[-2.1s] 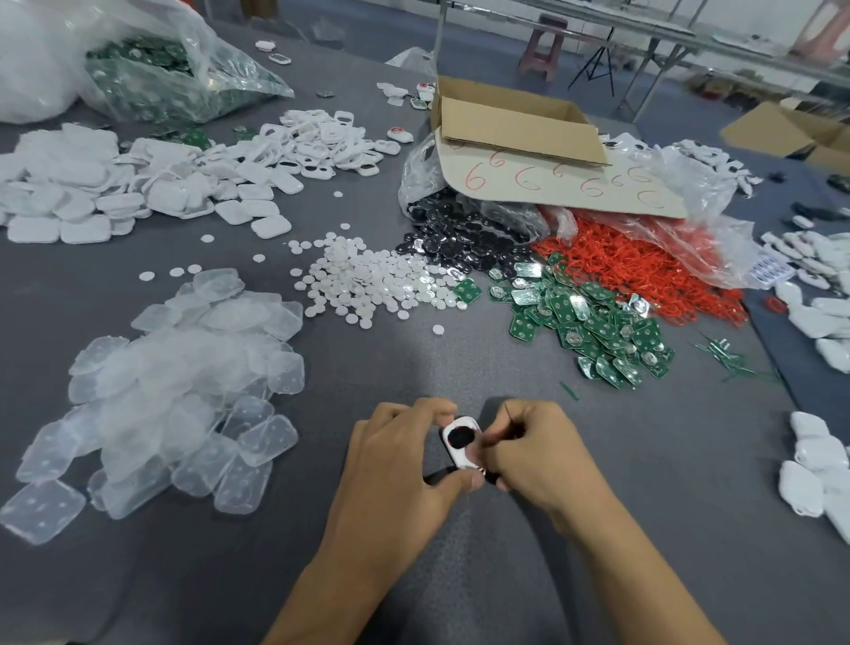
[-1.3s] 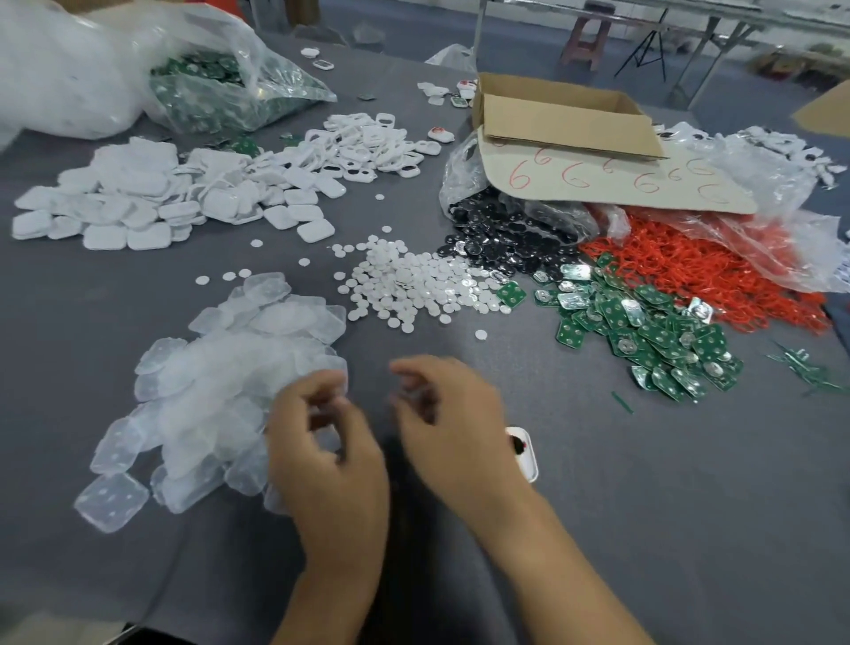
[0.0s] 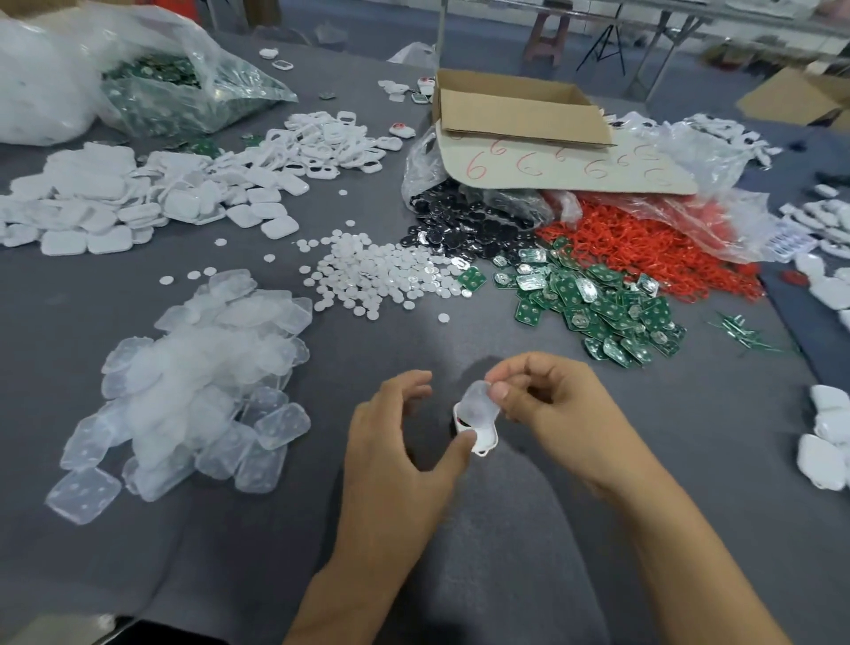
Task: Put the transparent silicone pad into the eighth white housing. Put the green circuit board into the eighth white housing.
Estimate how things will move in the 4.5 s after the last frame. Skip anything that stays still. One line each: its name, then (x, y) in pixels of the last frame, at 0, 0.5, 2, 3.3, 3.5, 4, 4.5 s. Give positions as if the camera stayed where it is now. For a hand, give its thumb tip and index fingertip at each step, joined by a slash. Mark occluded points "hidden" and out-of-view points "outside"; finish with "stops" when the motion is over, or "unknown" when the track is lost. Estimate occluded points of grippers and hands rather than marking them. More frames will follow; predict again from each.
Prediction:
white plastic housing: (477, 432) (473, 427) (457, 413) (472, 426) stops
transparent silicone pad: (479, 406) (474, 426) hidden (469, 423) (468, 430) hidden hidden
green circuit board: hidden hidden hidden (490, 414) (479, 418) (471, 419) (467, 420)
left hand: (477, 438)/(437, 380) (491, 452)/(445, 368) (592, 340)/(592, 319) (497, 459)/(448, 363) (493, 456)/(447, 365) stops
right hand: (492, 388)/(485, 387) (464, 416)/(469, 399) (661, 338)/(651, 328) (500, 400)/(486, 395) (488, 402)/(475, 396) (485, 410)/(470, 393) (473, 436)/(475, 429)

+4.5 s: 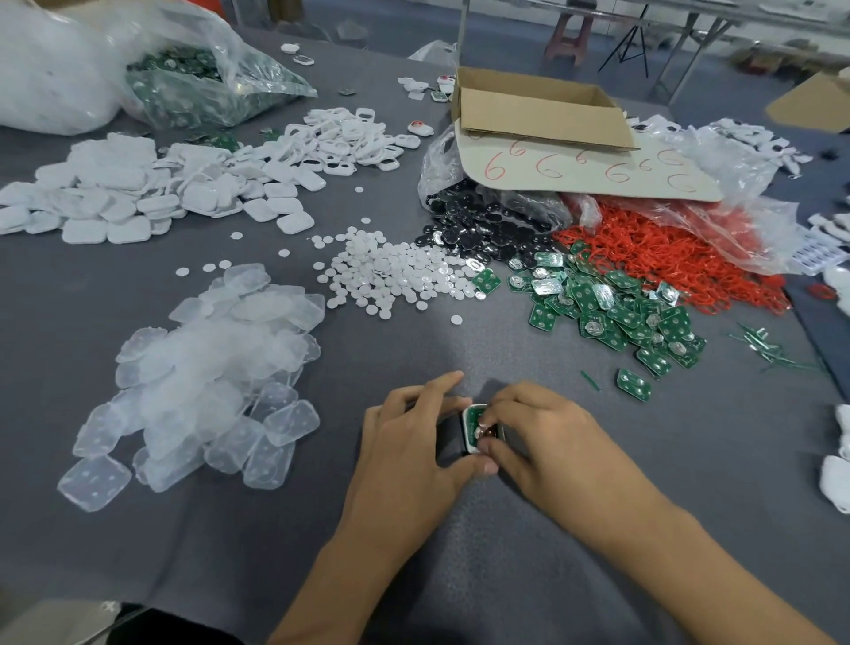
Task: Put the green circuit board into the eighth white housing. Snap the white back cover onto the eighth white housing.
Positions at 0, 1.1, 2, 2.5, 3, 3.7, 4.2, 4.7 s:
white plastic housing: (478, 431) (476, 432) (477, 431) (485, 430) (486, 437) (488, 447) stops
white back cover: hidden hidden hidden hidden hidden (321, 215) (468, 400) (495, 419)
left hand: (499, 465)/(463, 373) (500, 465)/(465, 377) (500, 460)/(470, 379) (508, 453)/(472, 379) (295, 278)/(303, 254) (313, 206)/(311, 201) (472, 426)/(472, 371) (487, 447)/(484, 394)
right hand: (483, 442)/(485, 435) (492, 436)/(479, 426) (492, 439)/(479, 422) (519, 423)/(506, 386) (318, 287)/(314, 264) (339, 205)/(328, 222) (506, 400)/(495, 382) (524, 419)/(511, 401)

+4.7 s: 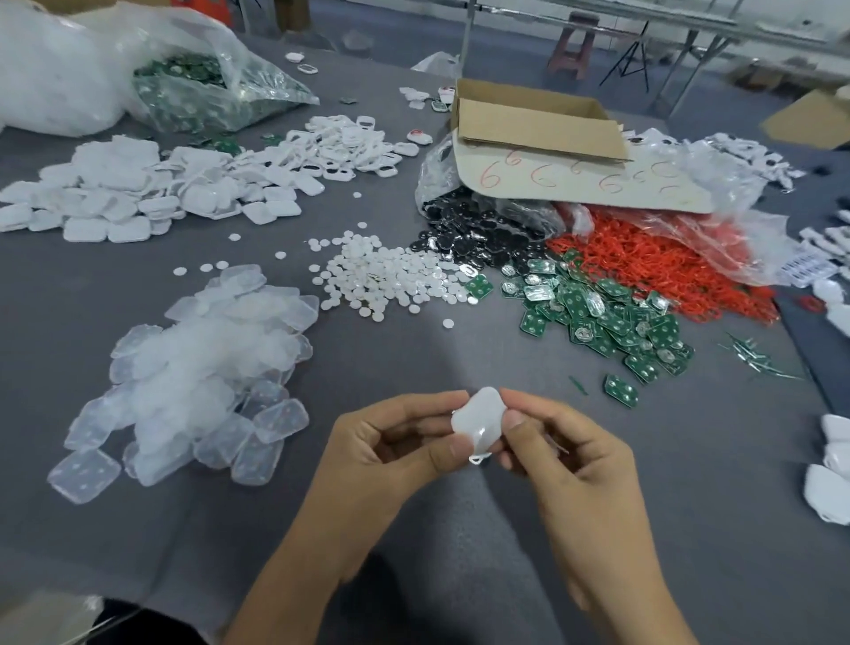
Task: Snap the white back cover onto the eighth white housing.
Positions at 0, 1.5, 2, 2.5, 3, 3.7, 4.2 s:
white plastic housing: (478, 456) (470, 431) (472, 432) (461, 439) (461, 443) (478, 435) (488, 430)
white back cover: (478, 419) (547, 468) (529, 430) (468, 435) (463, 439) (478, 431) (490, 426)
left hand: (469, 445)/(468, 394) (486, 434)/(477, 408) (491, 452)/(474, 413) (479, 458)/(458, 382) (477, 462)/(461, 391) (466, 453)/(469, 422) (477, 437)/(493, 411)
right hand: (507, 420)/(495, 402) (540, 495)/(531, 463) (528, 454)/(516, 422) (473, 444)/(459, 433) (492, 463)/(476, 459) (475, 467)/(479, 428) (496, 438)/(495, 413)

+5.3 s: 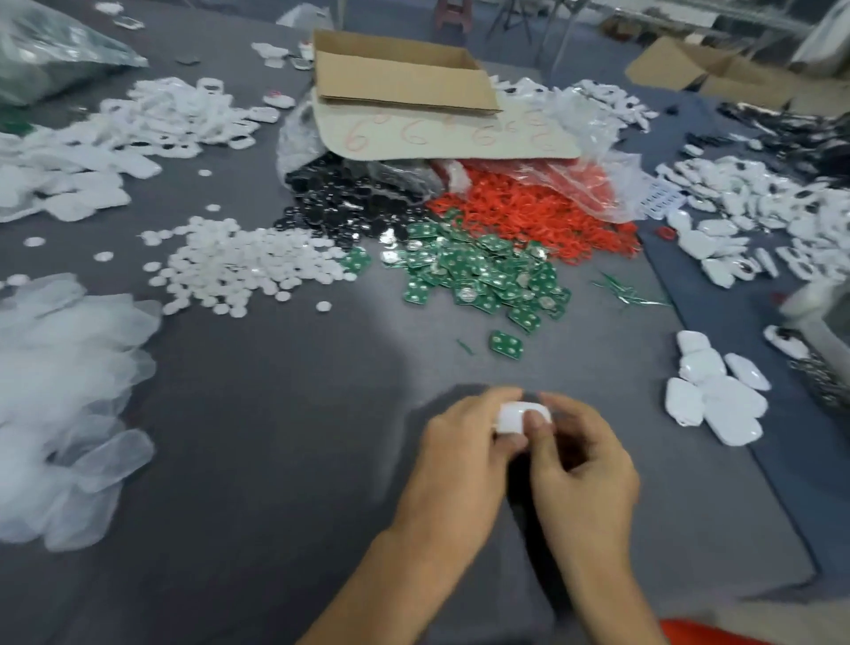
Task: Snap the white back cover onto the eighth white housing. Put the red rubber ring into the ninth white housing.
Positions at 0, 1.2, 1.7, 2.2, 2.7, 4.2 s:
white plastic housing: hidden hidden hidden (226, 215) (216, 400) (377, 354)
left hand: (510, 432)/(528, 396) (183, 178)/(187, 176) (165, 156)/(165, 154) (251, 201)/(241, 213) (250, 395)/(238, 385) (398, 351)/(394, 339)
right hand: (537, 416)/(537, 400) (210, 188)/(210, 180) (203, 155)/(198, 152) (266, 216)/(249, 223) (261, 392)/(253, 404) (437, 377)/(426, 365)

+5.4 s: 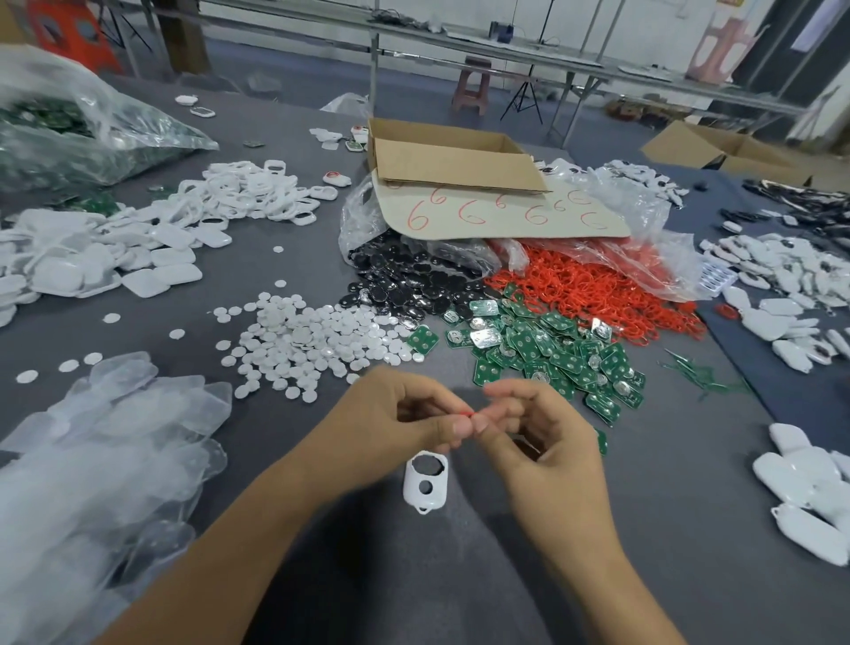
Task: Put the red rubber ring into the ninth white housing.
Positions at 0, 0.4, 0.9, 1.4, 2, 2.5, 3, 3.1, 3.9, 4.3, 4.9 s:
red rubber ring: (469, 418) (475, 423) (459, 420) (428, 464) (429, 463) (427, 463) (437, 468) (434, 467) (425, 461) stops
left hand: (472, 426)/(472, 418) (470, 425)/(472, 422) (451, 420)/(452, 420) (417, 516)/(439, 441) (418, 511)/(431, 441) (419, 514)/(430, 444) (419, 512)/(430, 440) (419, 512)/(429, 439) (418, 511)/(429, 441) (416, 513)/(425, 446) (420, 511)/(423, 436)
right hand: (472, 423)/(484, 395) (473, 429)/(481, 395) (445, 439)/(447, 414) (426, 478)/(423, 459) (434, 479)/(430, 459) (428, 469)/(428, 460) (446, 487)/(447, 480) (441, 486)/(432, 471) (427, 484)/(418, 461) (428, 482)/(427, 454) (435, 470)/(421, 464)

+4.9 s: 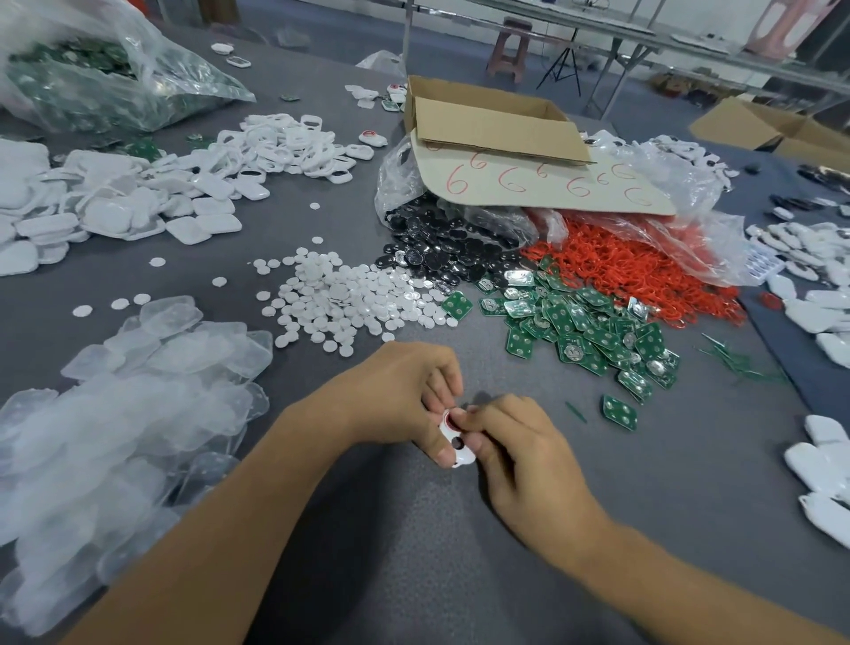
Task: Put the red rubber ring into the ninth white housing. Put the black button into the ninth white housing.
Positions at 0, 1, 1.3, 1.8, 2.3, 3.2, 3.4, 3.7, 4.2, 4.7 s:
white plastic housing: (457, 439) (464, 430) (456, 423) (452, 421) (468, 415) stops
red rubber ring: (454, 422) (459, 414) (453, 412) (450, 407) (457, 407) (469, 408) stops
black button: hidden hidden hidden hidden hidden hidden (475, 287) (469, 337) (474, 337) (484, 341)
left hand: (450, 466)/(456, 397) (470, 461)/(465, 406) (461, 461)/(460, 405) (453, 461)/(462, 401) (483, 423)/(481, 392) (482, 360)/(474, 345) (455, 326)/(445, 307) (463, 352)/(469, 327) (471, 349)/(469, 329) (482, 359)/(473, 334)
right hand: (466, 430)/(453, 423) (507, 390)/(486, 381) (482, 425)/(457, 417) (465, 419)/(459, 416) (498, 397)/(485, 384) (466, 257)/(470, 269) (472, 285)/(472, 292) (475, 345)/(469, 326) (484, 346)/(474, 324) (492, 348)/(478, 323)

